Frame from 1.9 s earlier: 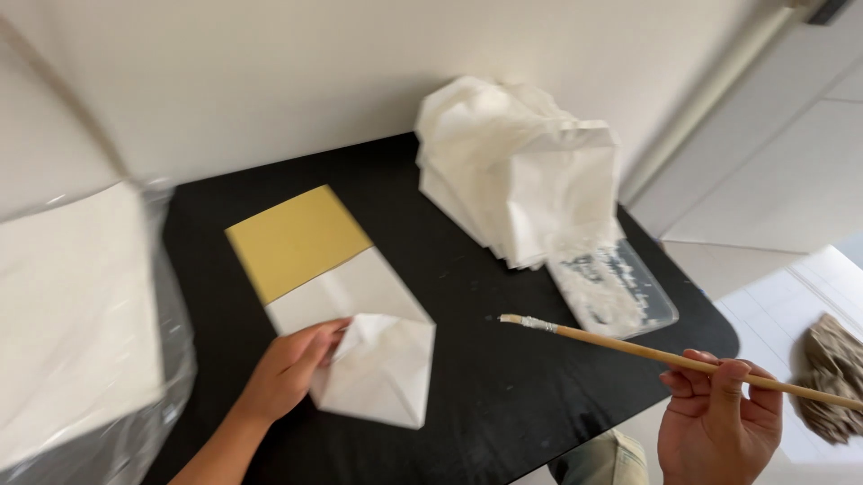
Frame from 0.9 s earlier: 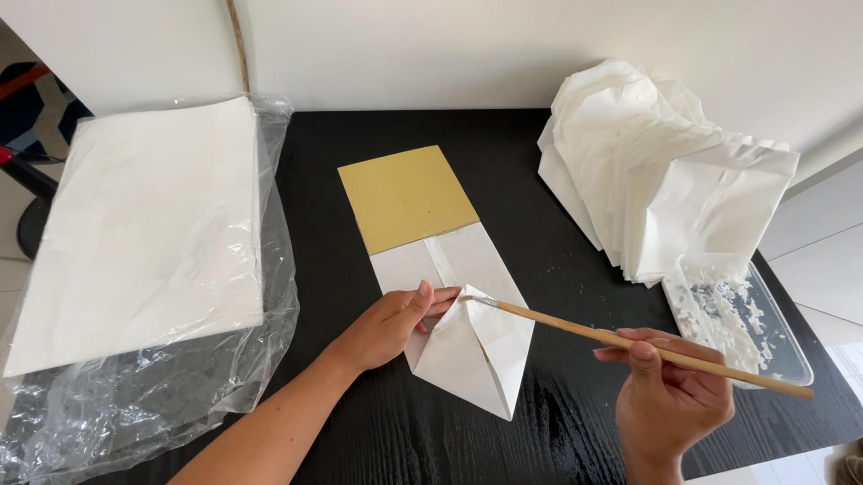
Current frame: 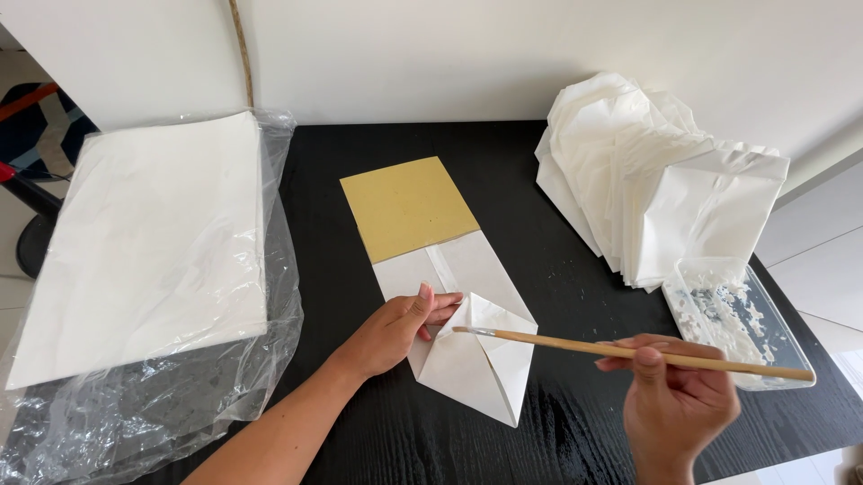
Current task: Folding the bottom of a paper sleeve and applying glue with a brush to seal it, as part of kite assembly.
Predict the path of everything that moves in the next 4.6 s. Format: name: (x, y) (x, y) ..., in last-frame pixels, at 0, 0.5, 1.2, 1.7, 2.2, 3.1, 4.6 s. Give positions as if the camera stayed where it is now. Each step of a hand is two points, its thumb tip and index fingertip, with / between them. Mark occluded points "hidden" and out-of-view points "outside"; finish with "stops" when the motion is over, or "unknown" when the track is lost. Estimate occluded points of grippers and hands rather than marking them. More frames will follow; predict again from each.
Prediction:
long wooden glue brush: (632, 353) (626, 352) (644, 343) (635, 328) (636, 326) (648, 327) (810, 405)
white paper sleeve with yellow card insert: (440, 278) (439, 278) (438, 278) (438, 278) (438, 278) (443, 277) (466, 270)
left hand: (430, 292)/(463, 300) (428, 288)/(464, 300) (431, 288)/(464, 297) (435, 292)/(467, 299) (438, 294)/(469, 300) (443, 297)/(472, 300) (526, 359)/(505, 302)
right hand: (646, 340)/(648, 349) (640, 340)/(641, 344) (665, 331)/(663, 334) (652, 321)/(659, 325) (658, 322)/(663, 324) (679, 319)/(681, 322) (794, 384)/(806, 392)

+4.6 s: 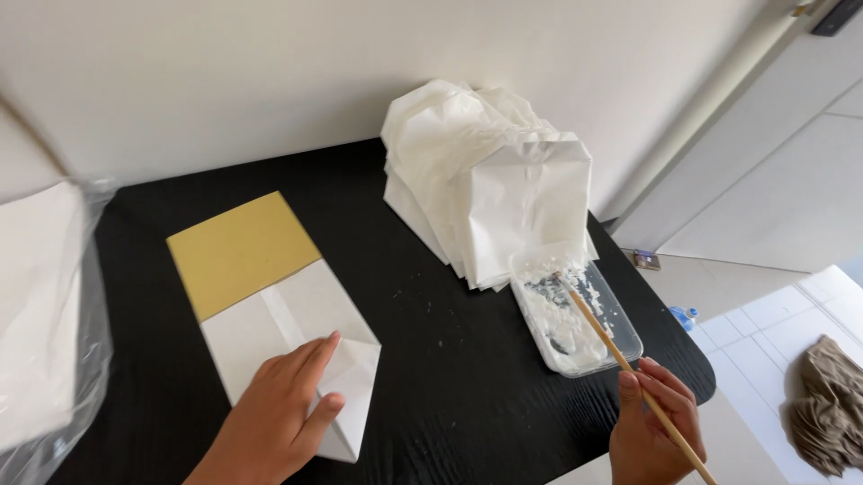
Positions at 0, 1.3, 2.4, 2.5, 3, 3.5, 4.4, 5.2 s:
long wooden glue brush: (639, 387) (579, 415) stops
white paper sleeve with yellow card insert: (276, 317) (268, 361) (253, 391) (252, 392) (242, 398) (245, 396) (266, 373) (267, 391)
left hand: (345, 400)/(339, 339) (278, 448)/(293, 381) outside/(290, 444) outside/(295, 441) outside/(281, 453) outside/(287, 462) outside outside
right hand: (628, 366)/(640, 372) (314, 443)/(313, 399) outside/(291, 471) outside/(279, 480) outside/(264, 479) outside outside outside

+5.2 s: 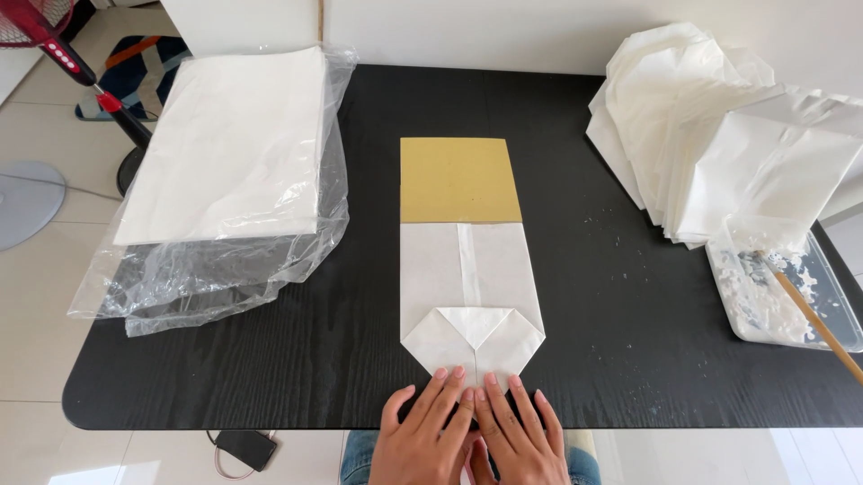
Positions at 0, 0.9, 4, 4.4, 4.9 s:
long wooden glue brush: (836, 348) (836, 348) outside outside (797, 414)
white paper sleeve with yellow card insert: (468, 265) (472, 286) hidden (472, 263) (482, 263)
left hand: (480, 424)/(472, 394) (462, 409)/(460, 408) unknown
right hand: (482, 432)/(476, 391) (505, 420)/(502, 408) outside outside outside/(839, 427)

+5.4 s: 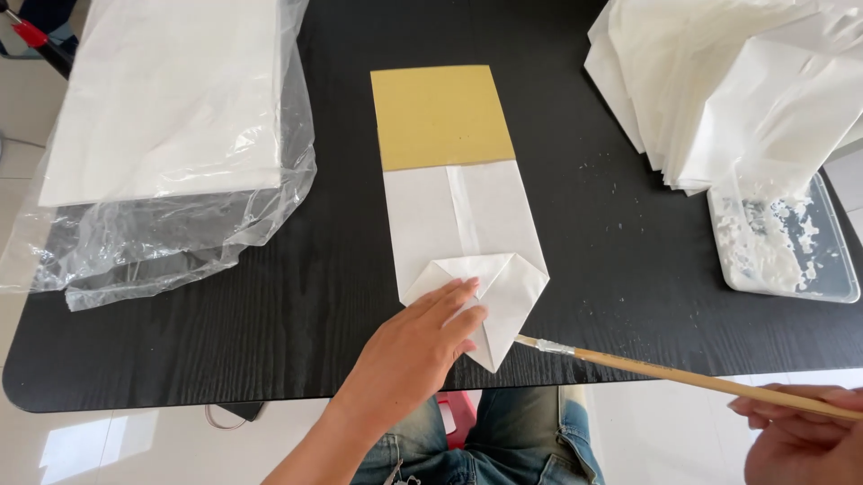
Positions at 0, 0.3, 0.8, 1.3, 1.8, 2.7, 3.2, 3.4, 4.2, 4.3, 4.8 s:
long wooden glue brush: (715, 384) (704, 369) (696, 390) (715, 408) (727, 420) outside outside outside (712, 381) (705, 380) (691, 366)
white paper sleeve with yellow card insert: (457, 209) (453, 201) (451, 199) (451, 200) (454, 202) (464, 183) (464, 185) (465, 187) (458, 197) (461, 201) (462, 204)
left hand: (469, 343)/(473, 324) (462, 331)/(483, 303) (491, 375)/(481, 303) (492, 372)/(481, 302) (499, 390)/(482, 296) (509, 350)/(491, 284) (508, 348)/(490, 281) (513, 348)/(489, 274) (490, 389)/(491, 271) (484, 397)/(488, 275) (477, 391)/(482, 282)
right hand: outside/(804, 397) (841, 399)/(773, 378) (819, 409)/(753, 393) (787, 428)/(738, 401) (795, 447)/(739, 411) outside outside outside (770, 384)/(757, 383) (743, 379)/(731, 379) (727, 364)/(718, 364)

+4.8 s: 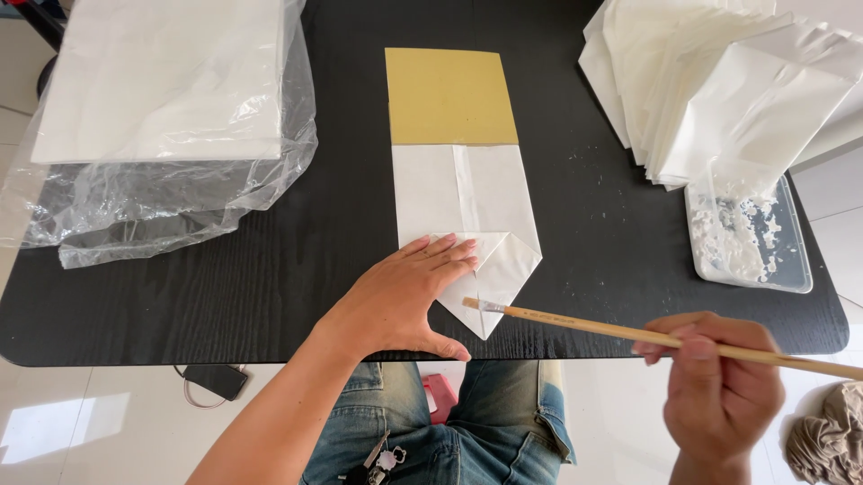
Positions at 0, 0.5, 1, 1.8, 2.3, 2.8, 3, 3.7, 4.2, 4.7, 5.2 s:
long wooden glue brush: (667, 341) (657, 341) (651, 332) (648, 336) (627, 322) (671, 354) (682, 361) (675, 378) (663, 403) (679, 406) (668, 411)
white paper sleeve with yellow card insert: (462, 186) (463, 191) (463, 193) (463, 191) (462, 192) (463, 193) (464, 195) (452, 221) stops
left hand: (469, 362)/(477, 261) (461, 368)/(474, 263) (459, 369)/(473, 264) (460, 367)/(475, 265) (459, 367)/(474, 264) (460, 365)/(475, 264) (461, 366)/(475, 267) (441, 360)/(460, 300) (446, 355)/(459, 300) stops
right hand: (699, 338)/(691, 339) (684, 339)/(670, 342) (680, 330)/(667, 329) (670, 332)/(655, 334) (656, 318)/(641, 320) (693, 350)/(679, 349) (712, 356)/(696, 355) (752, 379)/(731, 381) (718, 399)/(696, 401) (760, 404)/(738, 411) (735, 406)/(712, 410)

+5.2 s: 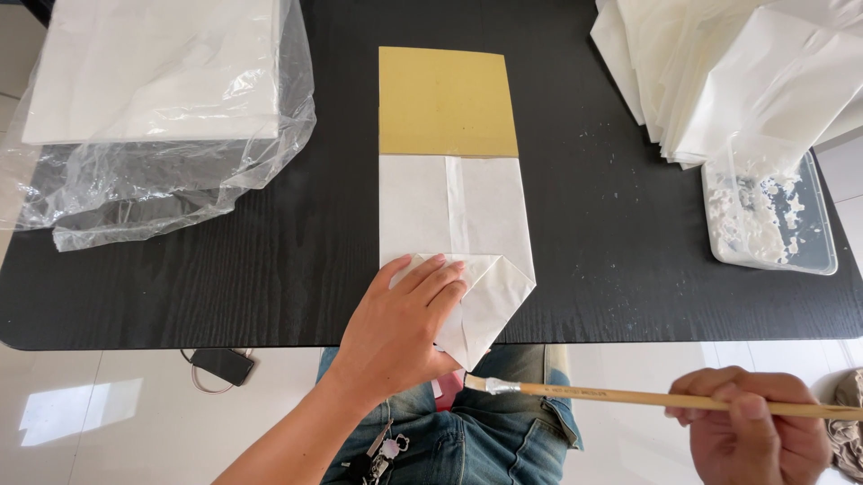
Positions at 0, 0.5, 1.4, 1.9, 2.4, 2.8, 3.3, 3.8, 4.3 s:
long wooden glue brush: (677, 400) (667, 382) (672, 383) (690, 393) (695, 416) (681, 431) (684, 421) (690, 372) (672, 373)
right hand: (748, 395)/(724, 399) (723, 378)/(700, 379) (725, 377)/(702, 379) (750, 390)/(716, 392) (758, 422)/(728, 424) (734, 432)/(715, 430) (742, 417)/(716, 426) (737, 354)/(712, 372) (711, 354)/(690, 372)

